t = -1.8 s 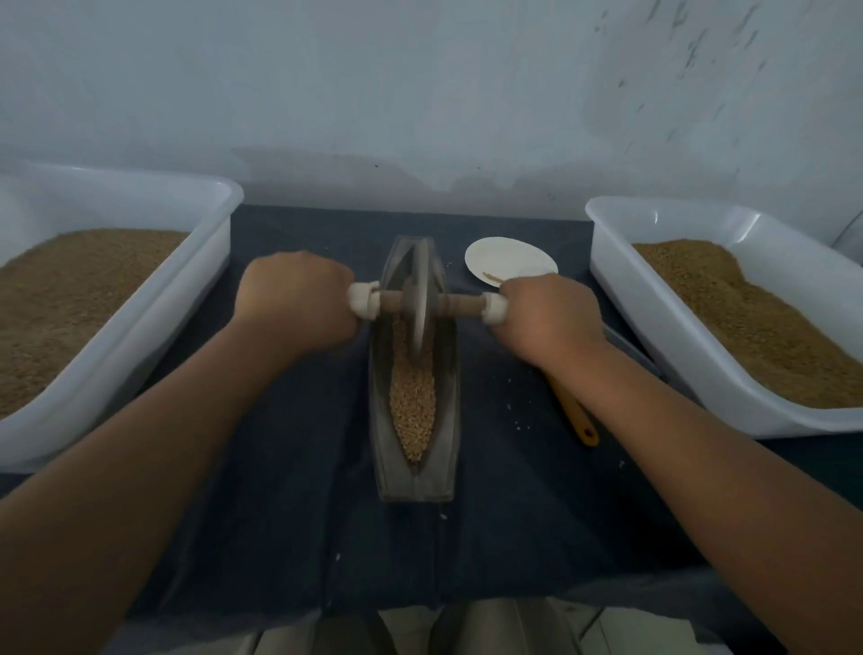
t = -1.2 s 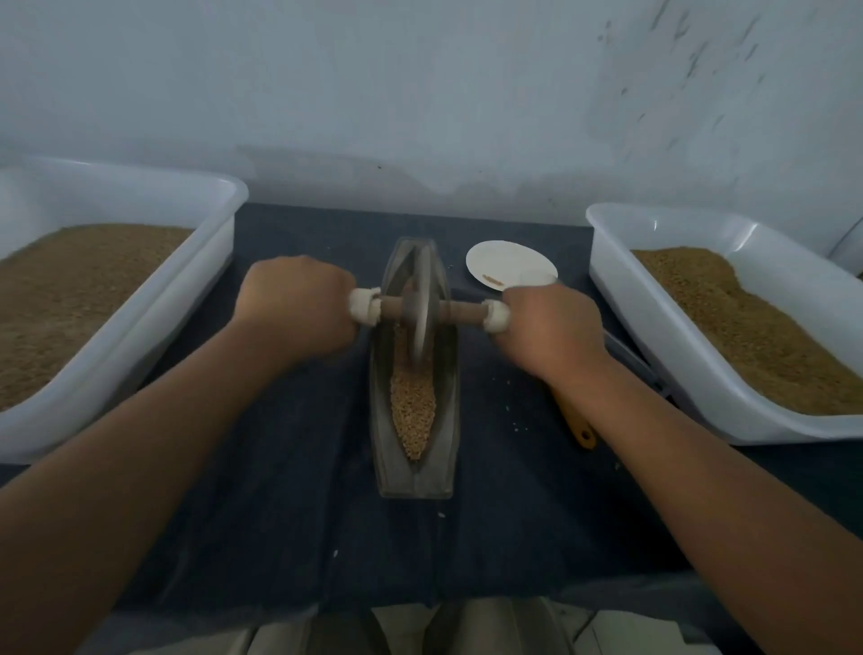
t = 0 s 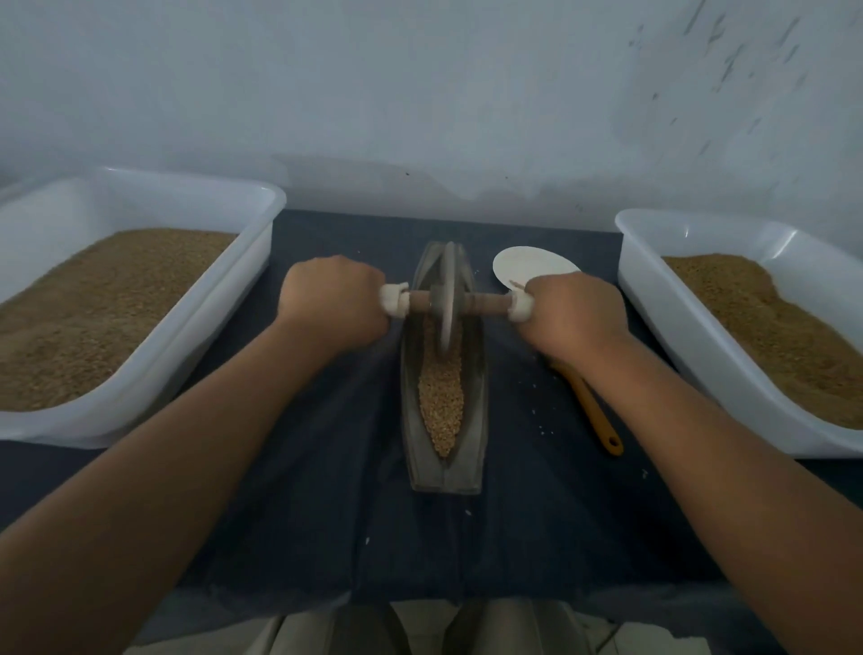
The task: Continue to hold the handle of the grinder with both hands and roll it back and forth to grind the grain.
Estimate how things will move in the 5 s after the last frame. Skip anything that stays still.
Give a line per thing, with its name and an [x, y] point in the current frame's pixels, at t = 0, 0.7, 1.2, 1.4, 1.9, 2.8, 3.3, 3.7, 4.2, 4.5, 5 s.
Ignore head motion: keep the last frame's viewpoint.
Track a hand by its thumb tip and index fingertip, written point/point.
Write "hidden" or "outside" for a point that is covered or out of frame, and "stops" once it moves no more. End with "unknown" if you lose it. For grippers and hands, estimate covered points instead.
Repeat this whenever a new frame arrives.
metal grinding wheel with white handles: [448, 303] [448, 335] [456, 292] [455, 354] [445, 304] [457, 349] [453, 363] [445, 293] [450, 295] [446, 349] [451, 300]
left hand: [384, 302]/[360, 307] [371, 339]/[349, 340] [395, 291]/[367, 291] [363, 362]/[345, 356] [383, 304]/[355, 316] [365, 351]/[347, 349] [360, 370]/[344, 361] [387, 293]/[365, 301] [384, 299]/[362, 302] [370, 351]/[348, 350] [387, 300]/[367, 305]
right hand: [514, 307]/[539, 318] [520, 338]/[550, 352] [515, 297]/[540, 316] [522, 353]/[553, 370] [524, 304]/[549, 316] [524, 360]/[552, 370] [530, 372]/[556, 380] [520, 298]/[537, 300] [511, 298]/[536, 311] [518, 347]/[551, 365] [507, 298]/[533, 311]

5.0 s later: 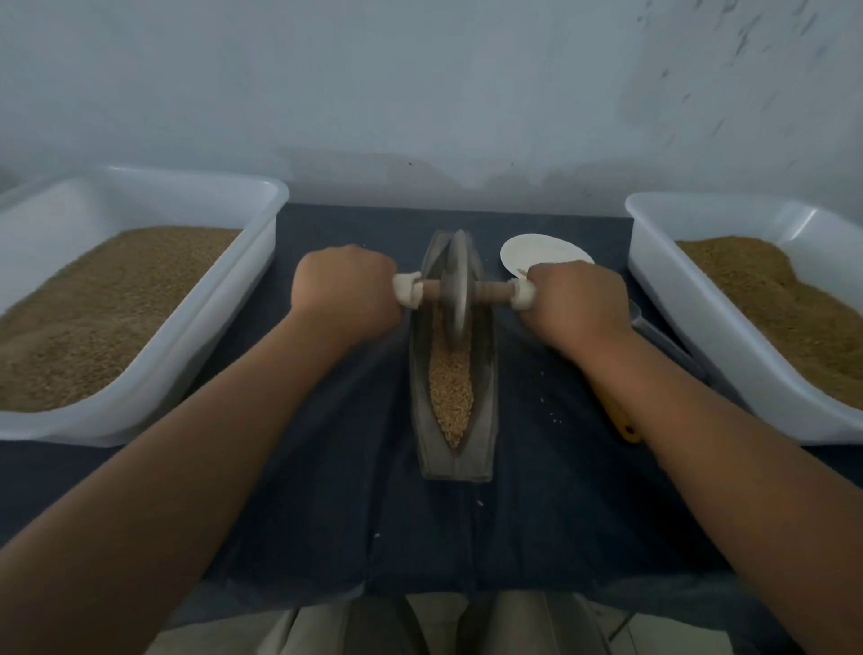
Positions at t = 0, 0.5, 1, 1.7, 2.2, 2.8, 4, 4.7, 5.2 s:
metal grinding wheel with white handles: [458, 290] [463, 290] [456, 349] [458, 341] [456, 352] [463, 342] [459, 310] [460, 335] [459, 288]
left hand: [394, 292]/[373, 297] [394, 298]/[373, 294] [373, 363]/[349, 357] [374, 358]/[354, 355] [370, 367]/[350, 361] [375, 350]/[359, 345] [389, 312]/[367, 313] [382, 337]/[360, 338] [398, 284]/[374, 290]
right hand: [515, 287]/[542, 300] [518, 293]/[544, 307] [529, 353]/[562, 360] [527, 340]/[561, 349] [531, 342]/[566, 359] [529, 328]/[563, 353] [517, 299]/[548, 321] [525, 326]/[558, 343] [524, 289]/[546, 304]

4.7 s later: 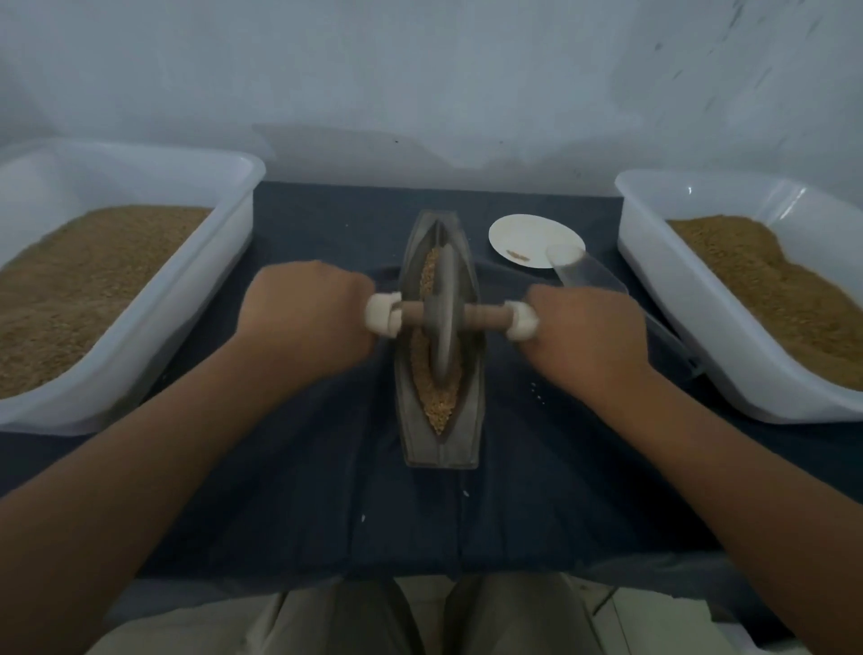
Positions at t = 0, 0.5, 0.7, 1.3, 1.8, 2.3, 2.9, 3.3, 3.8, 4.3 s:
metal grinding wheel with white handles: [445, 316] [444, 269] [438, 342] [449, 334] [440, 289] [435, 261] [444, 263] [444, 338] [440, 319] [446, 269]
left hand: [365, 319]/[340, 320] [381, 264]/[356, 270] [354, 353]/[328, 350] [355, 343]/[336, 338] [381, 286]/[345, 296] [378, 263]/[351, 277] [382, 268]/[356, 268] [350, 353]/[329, 346] [366, 325]/[337, 326] [381, 268]/[358, 271]
right hand: [512, 307]/[545, 324] [511, 269]/[534, 284] [523, 341]/[550, 345] [514, 320]/[548, 339] [510, 281]/[542, 297] [511, 251]/[535, 269] [505, 260]/[531, 277] [516, 325]/[549, 341] [512, 304]/[549, 325] [504, 260]/[531, 279]

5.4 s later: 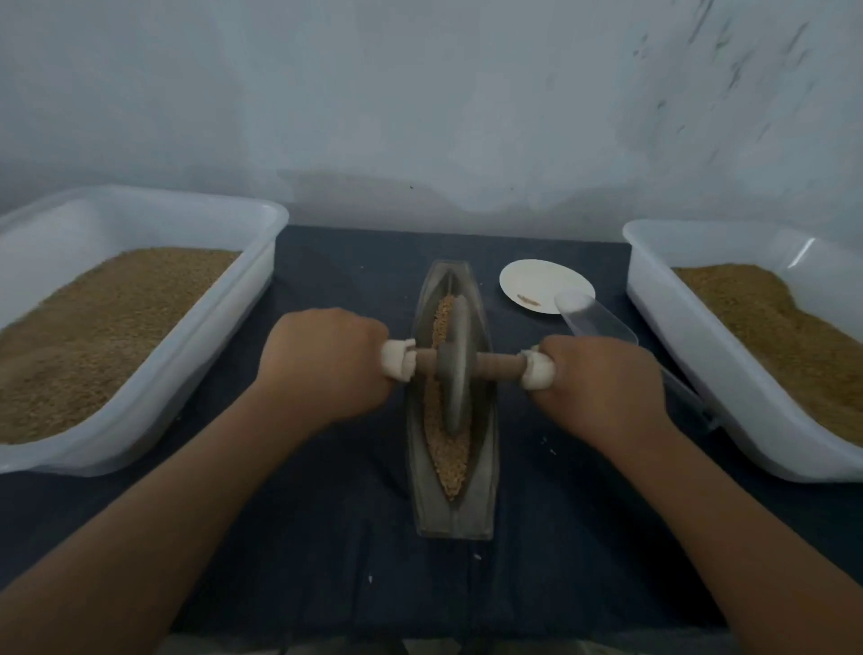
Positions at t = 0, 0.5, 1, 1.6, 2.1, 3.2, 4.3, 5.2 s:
metal grinding wheel with white handles: [457, 363] [460, 386] [457, 331] [456, 316] [453, 332] [444, 381] [448, 349] [454, 368]
left hand: [385, 369]/[354, 367] [368, 399]/[350, 388] [390, 328]/[367, 330] [393, 318]/[369, 325] [391, 333]/[363, 336] [376, 390]/[340, 394] [381, 351]/[354, 356] [377, 379]/[348, 372]
right hand: [524, 361]/[557, 377] [535, 385]/[562, 395] [517, 326]/[544, 347] [514, 303]/[541, 324] [517, 329]/[546, 340] [526, 374]/[567, 390] [524, 353]/[551, 360] [522, 369]/[557, 382]

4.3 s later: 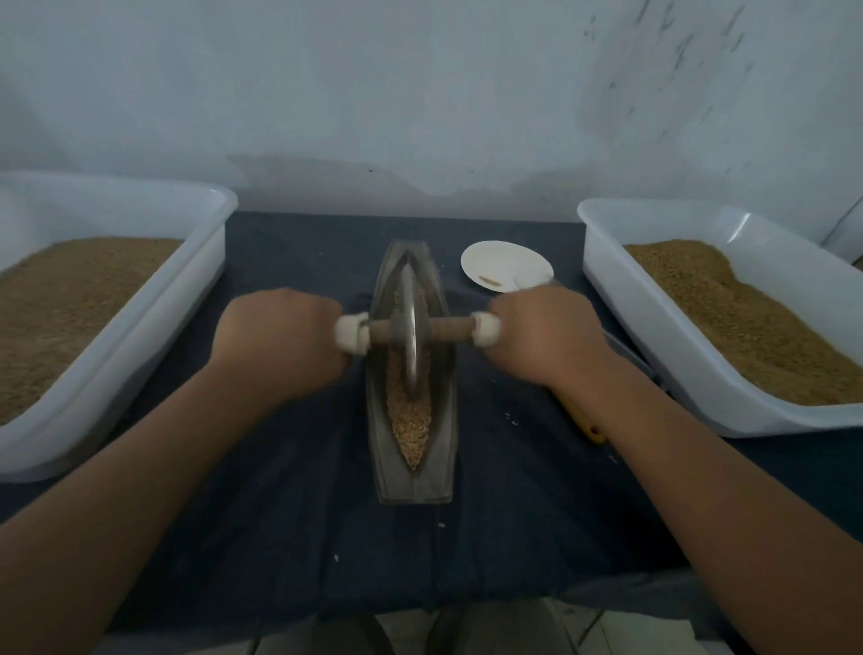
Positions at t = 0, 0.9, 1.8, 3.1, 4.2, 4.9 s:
metal grinding wheel with white handles: [410, 331] [416, 349] [415, 293] [414, 314] [411, 299] [413, 292]
left hand: [342, 336]/[314, 342] [338, 364]/[307, 358] [351, 298]/[329, 306] [349, 316]/[321, 326] [348, 307]/[324, 314] [354, 294]/[325, 305]
right hand: [485, 331]/[511, 338] [483, 347]/[517, 358] [493, 296]/[504, 296] [480, 309]/[507, 320] [483, 294]/[507, 308] [477, 289]/[501, 303]

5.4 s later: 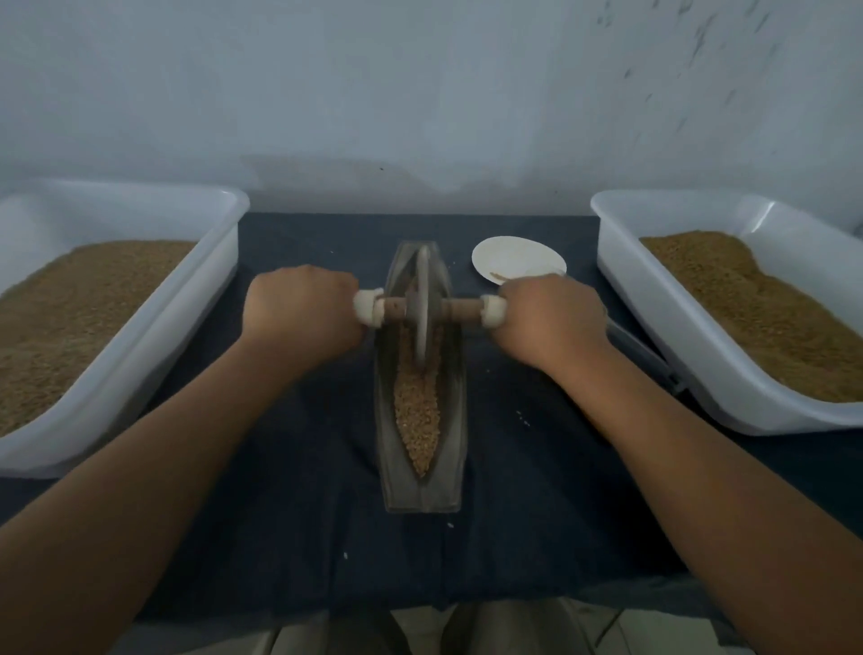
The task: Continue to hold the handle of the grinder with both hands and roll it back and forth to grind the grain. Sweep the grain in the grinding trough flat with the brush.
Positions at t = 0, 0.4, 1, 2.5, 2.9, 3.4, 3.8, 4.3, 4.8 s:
metal grinding wheel with white handles: [423, 309] [419, 352] [397, 340] [337, 292] [337, 290] [342, 287] [346, 288] stops
orange-handled brush: [560, 373] [560, 373] [560, 373] [457, 262] [462, 272] [511, 295] [460, 319] [453, 331] [443, 342]
left hand: [355, 311]/[332, 314] [345, 357]/[314, 366] [349, 346]/[313, 380] [328, 344]/[314, 357] stops
right hand: [491, 310]/[516, 322] [501, 355]/[530, 360] [588, 241]/[590, 260] [451, 250]/[468, 269] [463, 246]/[482, 274] [518, 205]/[515, 269] [452, 269]/[465, 311] [438, 267]/[450, 313] [423, 298]/[446, 336]

